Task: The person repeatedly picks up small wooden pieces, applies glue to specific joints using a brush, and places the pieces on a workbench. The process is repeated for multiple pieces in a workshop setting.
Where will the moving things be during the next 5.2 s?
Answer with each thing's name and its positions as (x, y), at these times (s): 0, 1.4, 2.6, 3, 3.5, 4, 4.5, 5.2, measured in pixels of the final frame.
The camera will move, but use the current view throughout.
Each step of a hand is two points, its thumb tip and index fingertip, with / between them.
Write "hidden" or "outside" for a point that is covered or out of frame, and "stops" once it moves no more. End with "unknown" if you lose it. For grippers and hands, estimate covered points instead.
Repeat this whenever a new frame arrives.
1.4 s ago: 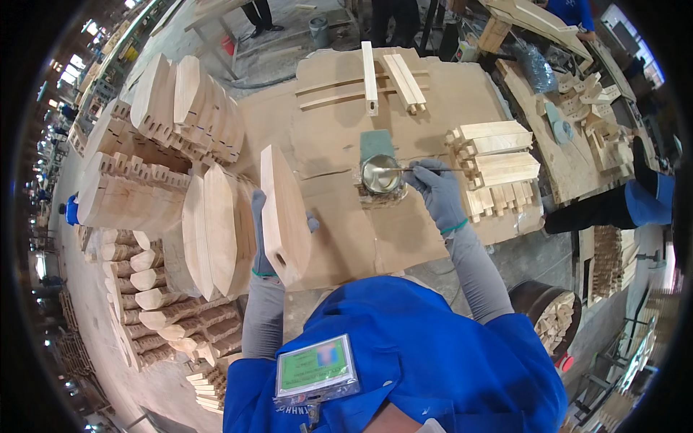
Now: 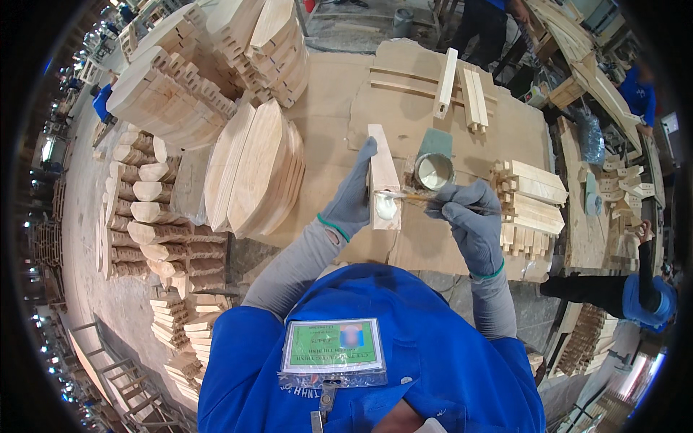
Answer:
thin glue brush: (435, 199) (455, 207) (432, 196) (435, 191) (457, 191) (414, 231) (453, 223) (462, 201)
curved wooden plank with mortise: (382, 179) (379, 183) (372, 172) (367, 167) (357, 157) (345, 149) (345, 134) (399, 71)
left hand: (370, 135)/(395, 149) (366, 149)/(397, 159) (359, 136)/(379, 141) (352, 133)/(375, 140) (342, 129)/(362, 139) (324, 127)/(349, 129) (322, 115)/(347, 116) (406, 70)/(400, 62)
right hand: (451, 208)/(457, 202) (410, 220)/(419, 214) (449, 195)/(449, 190) (447, 198)/(449, 190) (456, 189)/(458, 183) (399, 234)/(421, 233) (441, 218)/(452, 212) (447, 221)/(456, 205)

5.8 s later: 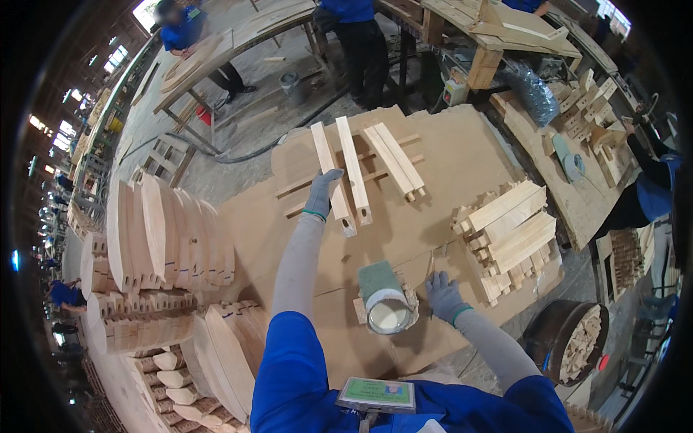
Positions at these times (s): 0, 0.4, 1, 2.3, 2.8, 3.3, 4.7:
thin glue brush: (431, 271) (432, 268) (430, 266) hidden (441, 302) (443, 313) hidden
curved wooden plank with mortise: (332, 179) (342, 175) (354, 171) stops
left hand: (337, 169)/(340, 167) (357, 171)/(342, 164) (346, 179)/(332, 167) (276, 394)/(240, 391) (276, 373)/(243, 362) (355, 340)/(319, 312) (456, 274)/(477, 244)
right hand: (434, 298)/(432, 279) (434, 297)/(431, 280) (432, 293)/(428, 276) (440, 316)/(435, 304) (434, 329)/(432, 314) (439, 334)/(432, 322) (506, 322)/(502, 286)

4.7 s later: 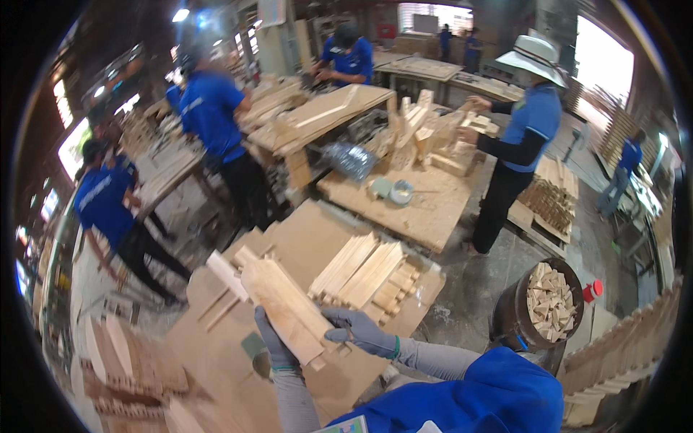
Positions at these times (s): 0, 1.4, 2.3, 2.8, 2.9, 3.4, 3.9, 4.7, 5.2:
thin glue brush: hidden (257, 397) (309, 368) (293, 353) (294, 354) (299, 364) (262, 415) (259, 409) (273, 413)
pair of curved wooden planks with tenons: (284, 307) (249, 413) (220, 429) (248, 427) (249, 426) (253, 419) (254, 414) (249, 414) (245, 413)
left hand: (260, 310)/(283, 292) outside/(254, 400) outside outside outside outside/(240, 431) outside/(240, 425) outside/(234, 427) outside/(229, 424)
right hand: (327, 333)/(322, 312) (233, 405)/(229, 380) (307, 364)/(302, 359) (288, 356)/(287, 353) (288, 357)/(287, 355) (300, 359)/(300, 361) (259, 417)/(261, 415) (258, 411)/(263, 409) (272, 415)/(273, 414)

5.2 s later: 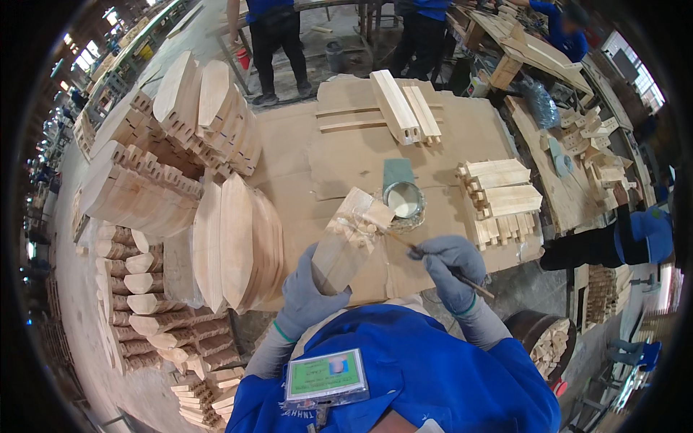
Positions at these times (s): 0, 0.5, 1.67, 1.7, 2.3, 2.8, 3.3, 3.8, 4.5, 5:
thin glue brush: (431, 259) (443, 231) (435, 221) (429, 221) (391, 265) (446, 202) (440, 200) (456, 218) (449, 234) (452, 248)
pair of curved wooden planks with tenons: (350, 239) (350, 240) (369, 256) (368, 256) (324, 220) (330, 251) (342, 257) (316, 240) (309, 247) (303, 245)
left hand: (346, 290)/(315, 243) (346, 287)/(317, 243) (337, 261)/(337, 233) (336, 256)/(343, 232) (312, 196)/(317, 178) (344, 272)/(313, 230) (350, 276)/(324, 237) (344, 250)/(357, 217) (337, 255)/(353, 225) (332, 258)/(346, 220)
right hand: (422, 261)/(433, 261) (447, 234)/(449, 234) (420, 221)/(401, 204) (408, 225)/(388, 207) (371, 269)/(368, 225) (434, 203)/(434, 202) (445, 198)/(441, 198) (465, 204)/(463, 214) (446, 233)/(450, 231) (448, 250)/(453, 246)

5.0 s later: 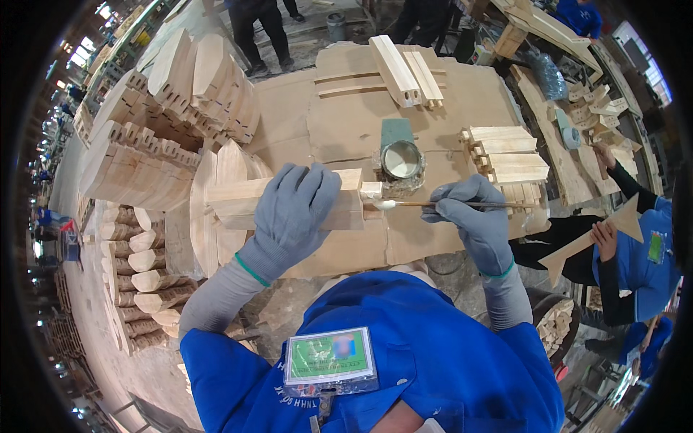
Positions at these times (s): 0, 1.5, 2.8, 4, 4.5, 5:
thin glue brush: (449, 204) (456, 180) (407, 214) (406, 224) (410, 227) (400, 221)
pair of curved wooden planks with tenons: (290, 201) (312, 253) (309, 207) (298, 248) (297, 237) (298, 251)
left hand: (323, 216)/(334, 173) (323, 276)/(349, 225) (305, 242)/(319, 177) (292, 272)/(326, 216) (308, 258)/(319, 202) (304, 264)/(320, 212)
right hand: (444, 205)/(450, 202) (446, 192)/(450, 185) (388, 224)/(400, 214) (395, 224)/(409, 223) (399, 231)/(413, 225) (390, 220)/(402, 221)

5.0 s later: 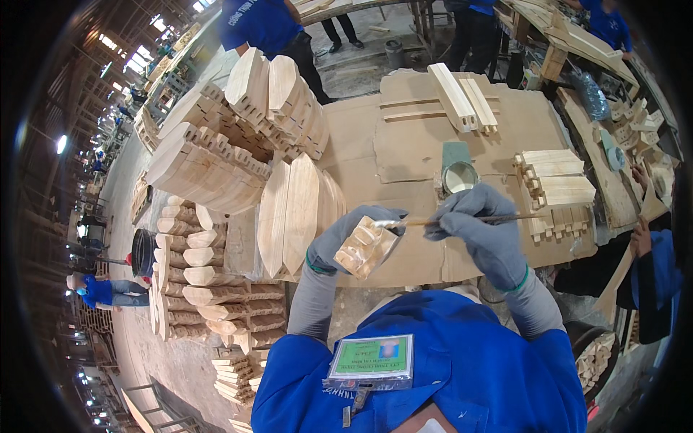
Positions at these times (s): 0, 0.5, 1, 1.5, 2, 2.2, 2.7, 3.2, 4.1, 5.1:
thin glue brush: (457, 220) (441, 225) (444, 220) (456, 202) (500, 161) (486, 156) (472, 135) (459, 117) hidden (490, 148)
pair of curved wooden planks with tenons: (366, 248) (375, 218) (382, 209) (391, 207) (361, 207) (386, 187) (356, 137) (433, 116) (429, 111) (402, 101)
left hand: (371, 258)/(388, 217) (380, 255)/(381, 187) (382, 239)/(382, 176) (395, 229)/(393, 172) (370, 223)/(363, 166) (371, 202)/(367, 160) (429, 194)/(444, 175) (436, 205)/(453, 175) (411, 259)/(380, 232) (401, 247)/(383, 223)
right hand: (449, 218)/(458, 220) (431, 238)/(438, 233) (438, 233)/(443, 231) (462, 217)/(468, 213) (494, 162)/(496, 156) (506, 145)/(495, 122) (374, 176)/(387, 135) (434, 135)/(453, 115) (421, 101)/(426, 83) (481, 138)/(467, 128)

